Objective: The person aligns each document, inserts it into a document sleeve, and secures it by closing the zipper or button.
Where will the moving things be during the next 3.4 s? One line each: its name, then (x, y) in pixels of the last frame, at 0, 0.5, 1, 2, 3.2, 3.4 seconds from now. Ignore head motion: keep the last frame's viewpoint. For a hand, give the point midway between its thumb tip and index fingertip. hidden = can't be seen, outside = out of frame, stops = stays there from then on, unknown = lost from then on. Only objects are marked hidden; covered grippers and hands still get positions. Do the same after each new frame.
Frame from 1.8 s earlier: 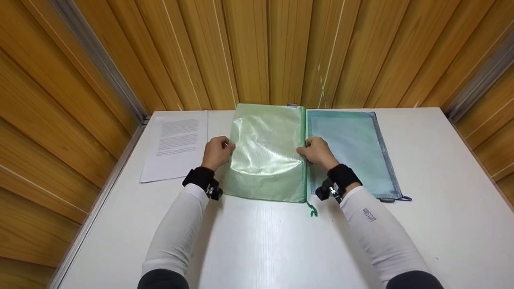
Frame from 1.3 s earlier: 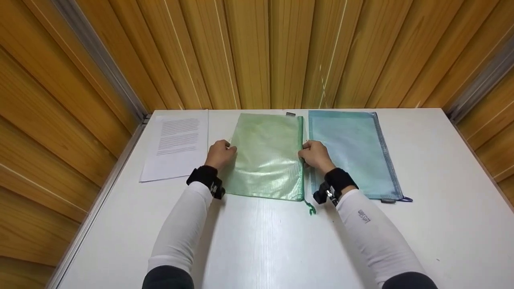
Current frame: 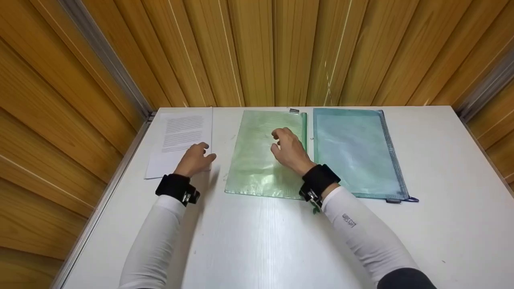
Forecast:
white printed paper document: (181, 142) (181, 142) (180, 143) (181, 175) (205, 179) (217, 175)
left hand: (215, 153) (204, 169) (210, 173) (211, 205) (223, 205) (232, 204)
right hand: (277, 143) (249, 157) (237, 172) (225, 191) (223, 182) (237, 180)

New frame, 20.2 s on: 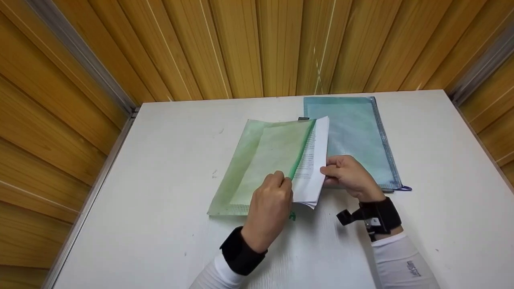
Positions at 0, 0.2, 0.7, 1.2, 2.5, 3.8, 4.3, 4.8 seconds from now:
white printed paper document: (283, 162) (281, 164) (279, 164) (274, 164) (271, 167) (266, 167) stops
right hand: (322, 172) (322, 175) (324, 175) (320, 176) (312, 183) (306, 184) (306, 185) (294, 204)

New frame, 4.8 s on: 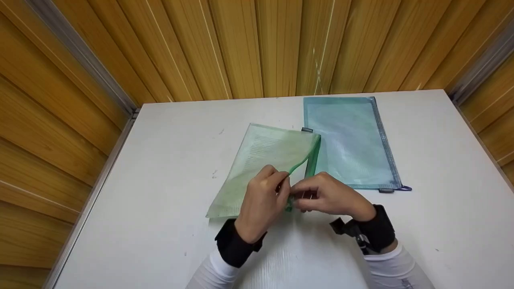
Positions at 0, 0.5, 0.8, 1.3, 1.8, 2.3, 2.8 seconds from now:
right hand: (294, 204) (290, 197) (292, 191) (293, 188) (292, 188) (295, 186) (300, 187)

